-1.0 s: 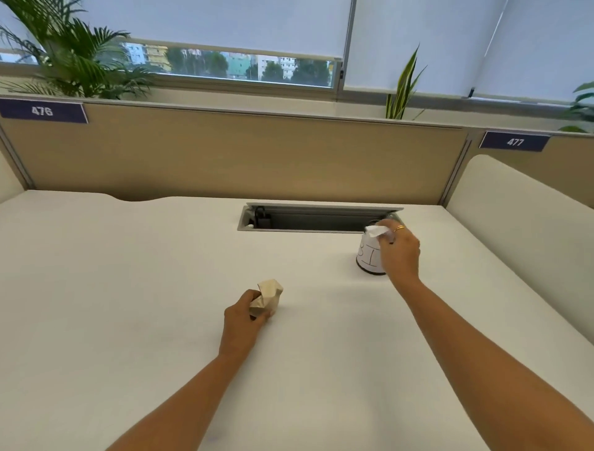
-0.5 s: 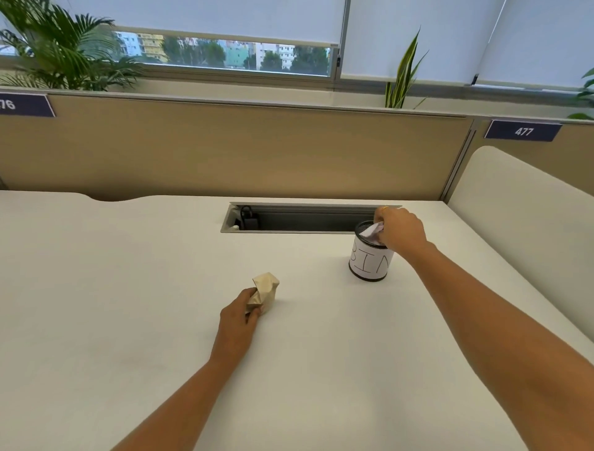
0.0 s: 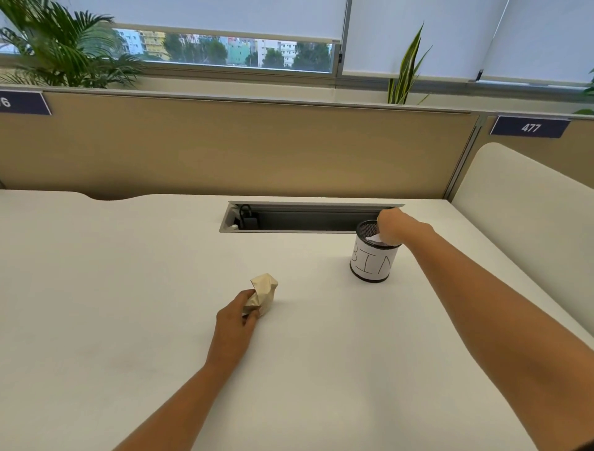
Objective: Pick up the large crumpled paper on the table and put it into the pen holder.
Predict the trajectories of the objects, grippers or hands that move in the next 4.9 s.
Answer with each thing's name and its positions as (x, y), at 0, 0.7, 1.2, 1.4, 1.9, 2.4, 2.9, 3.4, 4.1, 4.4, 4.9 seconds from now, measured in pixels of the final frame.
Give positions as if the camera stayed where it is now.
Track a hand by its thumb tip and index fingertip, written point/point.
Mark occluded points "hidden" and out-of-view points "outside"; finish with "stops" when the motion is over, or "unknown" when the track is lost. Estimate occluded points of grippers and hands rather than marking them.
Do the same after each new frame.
large beige crumpled paper: (262, 292) (262, 292) (262, 292) (263, 292) (265, 293) (265, 291) (378, 209) (369, 231) (366, 236) stops
left hand: (252, 311)/(258, 295) (253, 311)/(257, 295) (252, 311)/(258, 294) (252, 311)/(258, 295) (252, 312)/(260, 296) (256, 310)/(255, 287) (264, 308)/(259, 291) stops
right hand: (384, 233)/(384, 234) (380, 233)/(382, 226) (378, 231)/(380, 226) (382, 233)/(386, 227) (302, 252)/(300, 249) (261, 292)/(264, 286) (381, 207)/(384, 201) (372, 228)/(374, 236) (367, 234)/(373, 235) (376, 241)/(376, 237) (375, 236)/(380, 235)

